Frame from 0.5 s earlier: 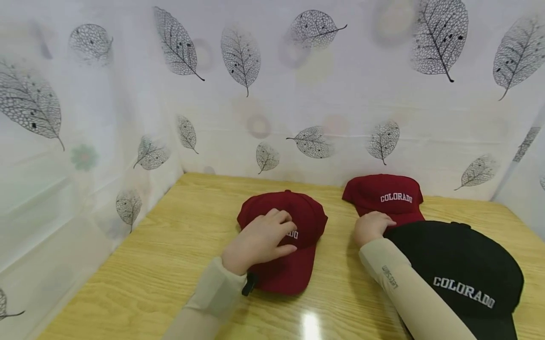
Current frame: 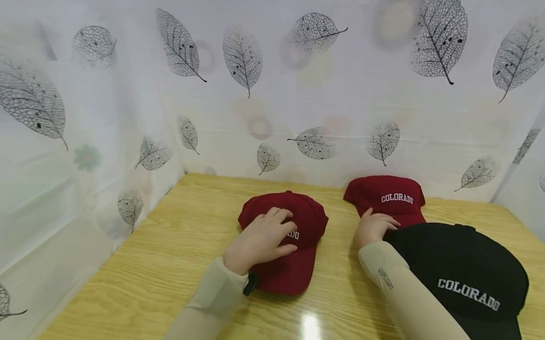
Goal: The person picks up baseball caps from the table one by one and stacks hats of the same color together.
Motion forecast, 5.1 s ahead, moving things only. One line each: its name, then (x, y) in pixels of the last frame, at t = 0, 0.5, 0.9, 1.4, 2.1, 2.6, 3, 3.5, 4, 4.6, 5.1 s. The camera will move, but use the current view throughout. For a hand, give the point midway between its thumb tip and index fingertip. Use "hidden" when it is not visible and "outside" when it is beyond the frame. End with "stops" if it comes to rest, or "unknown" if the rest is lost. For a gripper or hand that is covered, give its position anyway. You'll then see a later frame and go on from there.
red Colorado baseball cap: (387, 198) (383, 201) (365, 188) (350, 170) (305, 179) (297, 178) (306, 178) (306, 195) (305, 200) (296, 210) (283, 219)
left hand: (294, 242) (293, 241) (294, 241) (297, 222) (292, 200) (272, 195) (268, 194) (260, 193) (256, 185) (252, 197) (247, 213)
right hand: (371, 215) (362, 219) (366, 204) (365, 189) (324, 206) (326, 204) (349, 192) (345, 194) (341, 198) (339, 199) (319, 219)

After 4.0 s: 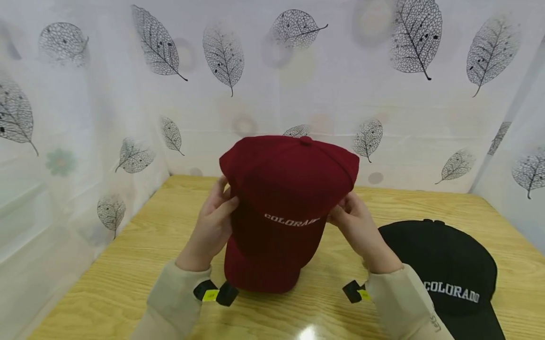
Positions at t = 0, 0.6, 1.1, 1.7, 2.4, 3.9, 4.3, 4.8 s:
red Colorado baseball cap: (286, 198) (279, 209) (267, 218) (267, 230) (269, 232) (266, 234) (266, 234) (262, 231)
left hand: (238, 185) (236, 197) (233, 213) (239, 223) (243, 232) (245, 226) (240, 225) (234, 223)
right hand: (325, 195) (323, 195) (304, 216) (300, 225) (297, 232) (296, 227) (297, 233) (293, 235)

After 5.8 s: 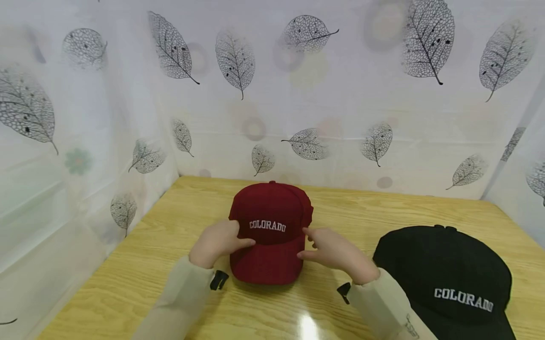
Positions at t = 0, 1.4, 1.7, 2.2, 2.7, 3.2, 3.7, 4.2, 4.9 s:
black Colorado baseball cap: (448, 281) (448, 281) (442, 282) (426, 276) (391, 257) (387, 253) (387, 253) (383, 249) (379, 245)
left hand: (245, 243) (248, 240) (251, 242) (261, 247) (304, 256) (346, 277) (349, 282) (351, 277) (339, 274)
right hand: (300, 243) (438, 239) (447, 252) (422, 240) (388, 217) (409, 210) (431, 249) (424, 249) (423, 241)

